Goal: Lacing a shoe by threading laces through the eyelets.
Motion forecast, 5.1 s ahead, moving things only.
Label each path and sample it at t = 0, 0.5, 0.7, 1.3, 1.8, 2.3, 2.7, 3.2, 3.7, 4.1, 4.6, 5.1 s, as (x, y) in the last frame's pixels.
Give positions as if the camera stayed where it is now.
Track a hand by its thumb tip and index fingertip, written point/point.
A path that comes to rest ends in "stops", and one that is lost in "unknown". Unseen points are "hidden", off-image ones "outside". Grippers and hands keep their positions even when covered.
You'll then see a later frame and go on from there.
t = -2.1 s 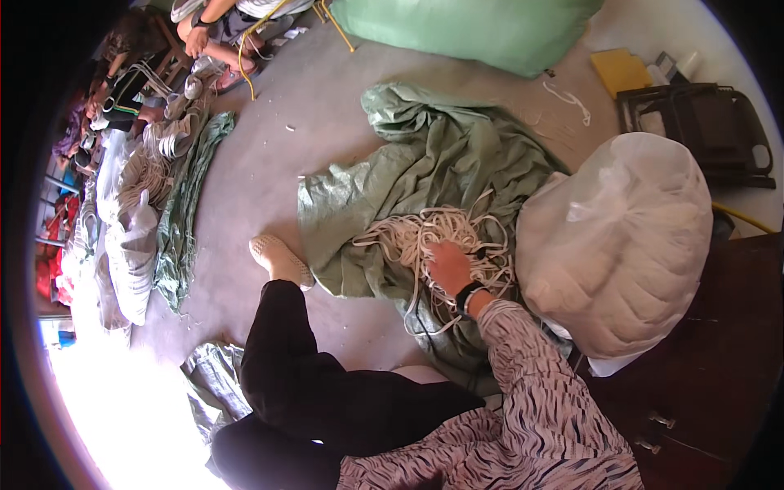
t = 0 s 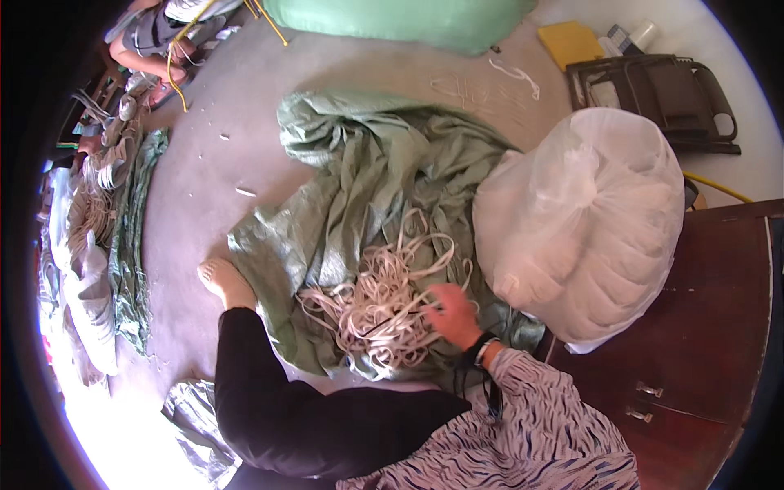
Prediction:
green woven sack: (368, 202) (368, 202) (317, 177) (202, 303) stops
left hand: (230, 268)/(226, 268) (165, 264)/(158, 260) (154, 281)/(147, 278) (197, 270)/(193, 273) outside outside outside outside outside outside outside outside
right hand: (428, 310)/(433, 288) (293, 214)/(301, 203) (266, 202)/(285, 202) (320, 241)/(320, 240) (365, 304)/(358, 293) (205, 426)/(191, 420) (201, 434)/(187, 427) outside outside outside (334, 488)/(326, 480) outside

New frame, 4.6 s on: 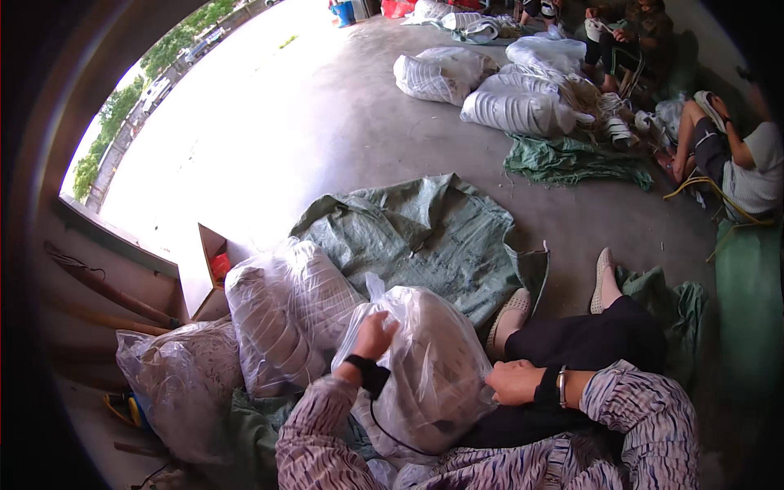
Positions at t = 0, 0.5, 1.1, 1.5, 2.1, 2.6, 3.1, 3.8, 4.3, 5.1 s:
translucent plastic bag of shoes: (416, 367) (403, 368) (425, 362) (410, 357) (410, 363) (451, 307) (416, 281) (407, 290) (416, 287) (422, 292)
left hand: (391, 331)/(381, 319) (351, 449)/(348, 449) (384, 284)/(364, 280) (363, 320)/(367, 315) (297, 356)/(301, 344) (438, 354)/(439, 341) (467, 364)/(453, 319) (427, 327)/(419, 311) (440, 327)/(439, 313) (468, 341)/(466, 330)
right hand: (496, 397)/(496, 388) (424, 380)/(418, 345) (455, 353)/(467, 316) (445, 354)/(468, 328) (465, 302)/(442, 315) (467, 353)/(463, 300) (447, 291)/(438, 287) (450, 315)/(450, 309) (454, 326)/(459, 312) (484, 344)/(500, 353)

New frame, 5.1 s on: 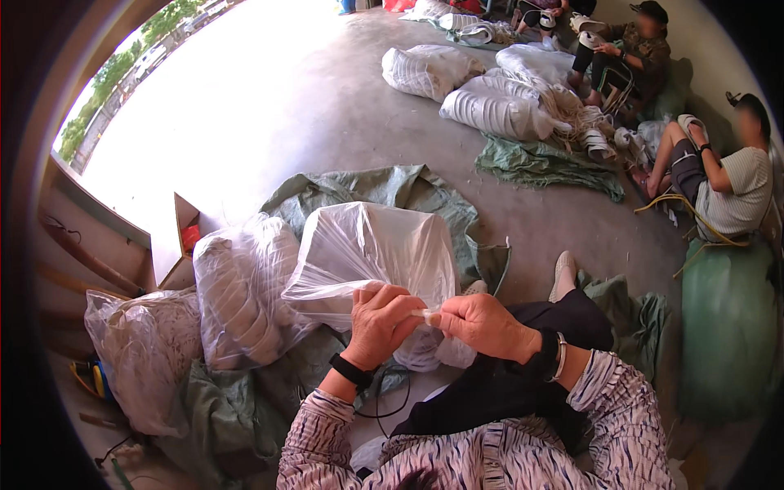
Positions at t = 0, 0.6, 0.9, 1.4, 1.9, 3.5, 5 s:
translucent plastic bag of shoes: (380, 272) (380, 267) (377, 268) (379, 266) (384, 265) (393, 255) (424, 239)
left hand: (419, 321)/(418, 309) (411, 311)/(406, 307) (415, 309)/(408, 298) (413, 312)/(412, 296) (411, 312)/(414, 289) (406, 286)/(406, 281) (441, 263)/(441, 256)
right hand: (433, 321)/(448, 332) (422, 302)/(430, 261) (419, 283)/(431, 287) (428, 297)/(430, 295) (439, 262)/(438, 268) (449, 253)/(451, 240) (455, 266)/(465, 261)

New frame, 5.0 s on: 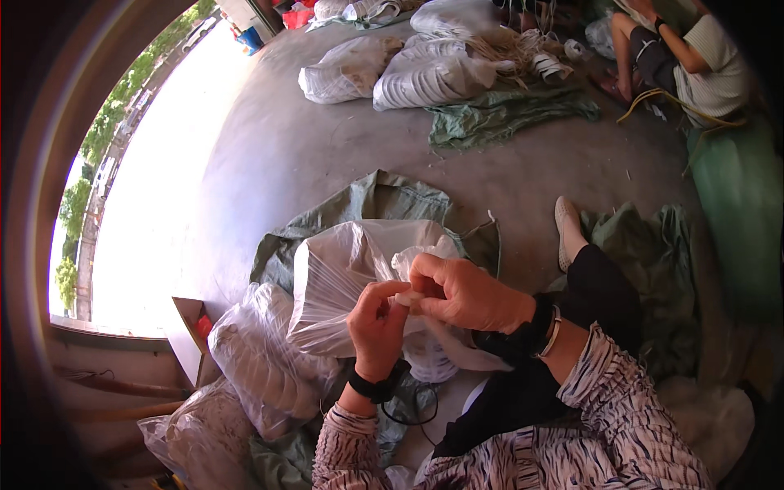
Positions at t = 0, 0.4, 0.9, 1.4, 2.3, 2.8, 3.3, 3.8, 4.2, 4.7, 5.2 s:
left hand: (403, 296)/(399, 290) (406, 292)/(400, 284) (408, 287)/(409, 279) (415, 294)/(412, 286) (392, 290)/(391, 286) (412, 295)/(406, 288) (415, 304)/(410, 293) (409, 298)/(407, 283) (401, 291)/(404, 272) (419, 299)/(410, 293) (412, 301)/(403, 298)
right hand: (411, 304)/(422, 291) (422, 273)/(432, 282) (425, 273)/(431, 291) (435, 253)/(441, 277) (472, 225)/(470, 204) (408, 287)/(425, 293) (422, 263)/(423, 279) (420, 262)/(420, 280) (414, 299)/(410, 292) (422, 276)/(433, 306) (427, 271)/(443, 297)

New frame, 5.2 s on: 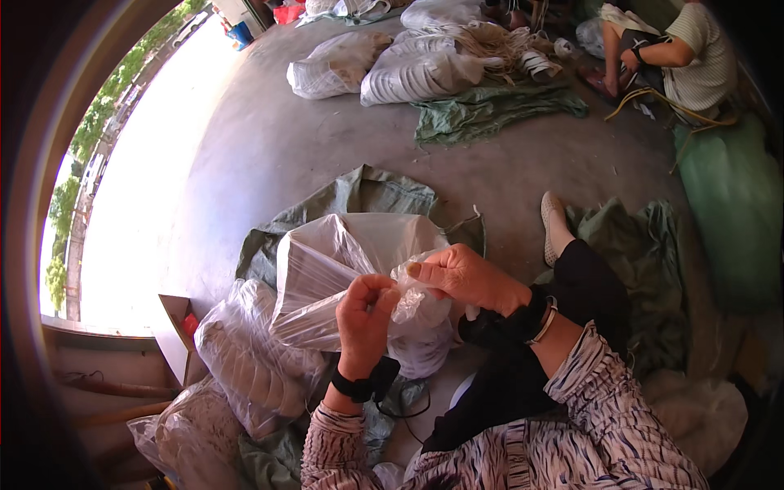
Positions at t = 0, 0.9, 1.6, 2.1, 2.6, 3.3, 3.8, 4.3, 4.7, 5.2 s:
translucent plastic bag of shoes: (359, 277) (355, 280) (356, 279) (353, 279) (348, 281) (353, 274) (355, 278) (360, 275) (360, 286) (351, 300)
left hand: (396, 295)/(387, 292) (411, 292)/(399, 278) (397, 297)/(397, 292) (396, 302)/(390, 295) (392, 304)/(387, 294) (395, 299)/(397, 276) (384, 286)/(378, 278) (316, 277)/(335, 271) (380, 307)/(374, 295) (305, 344)/(296, 334)
right hand: (411, 264)/(428, 290) (417, 254)/(433, 278) (401, 296)/(418, 275) (399, 293)/(410, 304) (423, 307)/(446, 308) (411, 272)/(417, 290) (410, 273)/(409, 295) (429, 297)/(443, 309) (475, 212)/(437, 226) (410, 267)/(404, 268)

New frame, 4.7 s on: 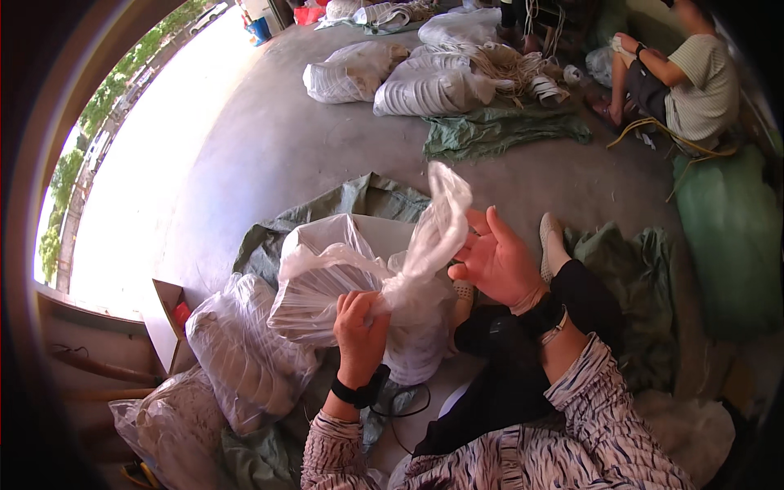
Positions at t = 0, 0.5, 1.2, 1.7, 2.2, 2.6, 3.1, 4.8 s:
translucent plastic bag of shoes: (365, 288) (356, 300) (349, 308) (346, 310) (330, 321) (339, 328) (330, 333) (420, 232)
left hand: (383, 310)/(378, 297) (304, 341)/(297, 329) (320, 326)/(318, 327) (305, 337)/(315, 344) (329, 367)/(326, 354) (239, 387)/(220, 380) (240, 376)/(231, 365) (434, 288)/(436, 265)
right hand: (485, 222)/(448, 234) (416, 272)/(410, 273) (397, 321)/(400, 313) (356, 331)/(348, 309) (357, 349)/(350, 342) (415, 245)/(408, 248) (403, 261)/(416, 235) (512, 169)/(522, 172)

